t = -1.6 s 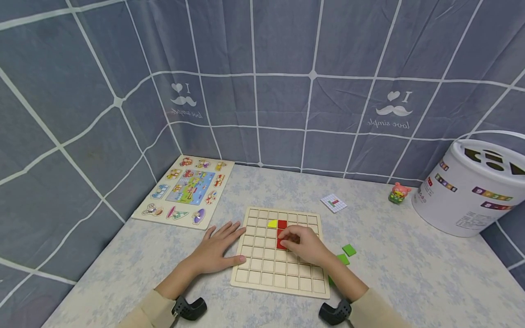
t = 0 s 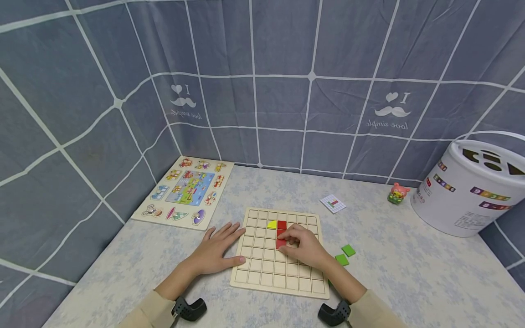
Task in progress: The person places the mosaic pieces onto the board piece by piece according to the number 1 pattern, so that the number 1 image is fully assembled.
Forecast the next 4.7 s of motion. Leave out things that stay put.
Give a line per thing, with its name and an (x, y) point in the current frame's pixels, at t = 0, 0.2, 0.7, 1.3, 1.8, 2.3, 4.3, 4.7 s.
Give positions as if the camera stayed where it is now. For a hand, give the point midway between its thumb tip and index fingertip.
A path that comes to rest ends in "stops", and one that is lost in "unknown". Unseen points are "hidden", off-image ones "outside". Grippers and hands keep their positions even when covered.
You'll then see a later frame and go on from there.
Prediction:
right hand: (275, 245) (275, 245) (275, 245) (281, 244) (299, 241) (315, 240) (343, 247) (343, 248)

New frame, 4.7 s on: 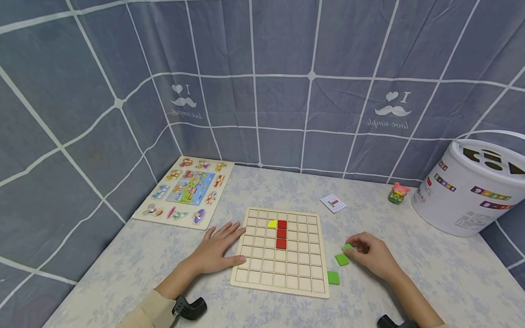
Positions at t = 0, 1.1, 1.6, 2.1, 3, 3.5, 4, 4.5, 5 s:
green square mosaic tile: (349, 249) (340, 251) (326, 248) (313, 248) (293, 249) (279, 252) (270, 252) stops
right hand: (343, 248) (336, 244) (321, 242) (307, 242) (287, 245) (272, 249) (263, 251) stops

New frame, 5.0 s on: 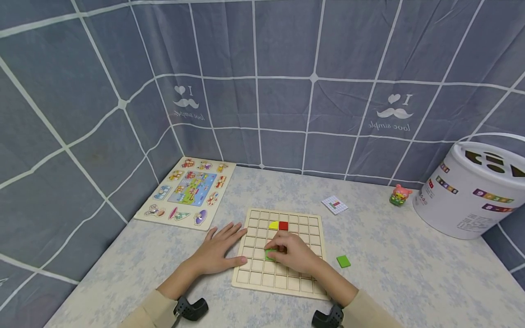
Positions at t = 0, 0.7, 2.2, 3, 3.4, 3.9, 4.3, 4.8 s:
right hand: (263, 254) (263, 253) (298, 249) (327, 247) (336, 249) (338, 258) (340, 262) (342, 259)

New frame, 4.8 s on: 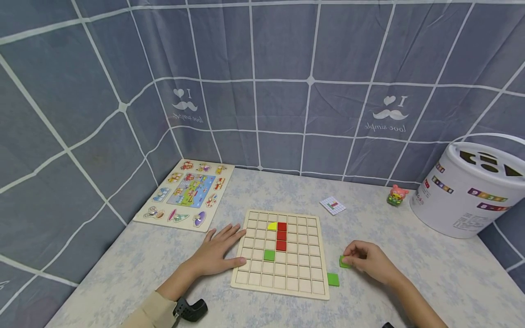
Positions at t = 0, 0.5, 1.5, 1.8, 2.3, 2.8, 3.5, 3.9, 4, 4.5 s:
green square mosaic tile: (345, 261) (338, 257) (315, 251) (307, 250) (296, 251) (284, 254) (280, 256) stops
right hand: (340, 258) (334, 254) (310, 249) (303, 248) (291, 249) (281, 252) (277, 253) stops

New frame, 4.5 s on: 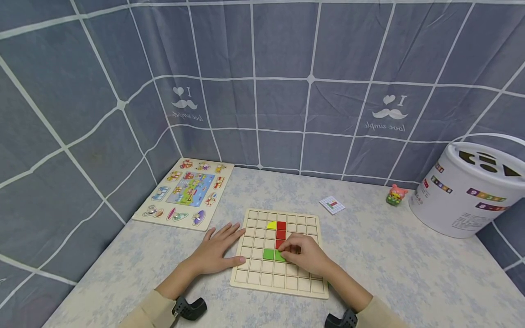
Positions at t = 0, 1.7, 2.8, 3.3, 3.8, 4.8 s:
green square mosaic tile: (332, 279) (332, 279) (332, 277) (333, 275) (333, 270) (314, 258)
right hand: (276, 255) (315, 255) (326, 275) (329, 278) (330, 267) (311, 254)

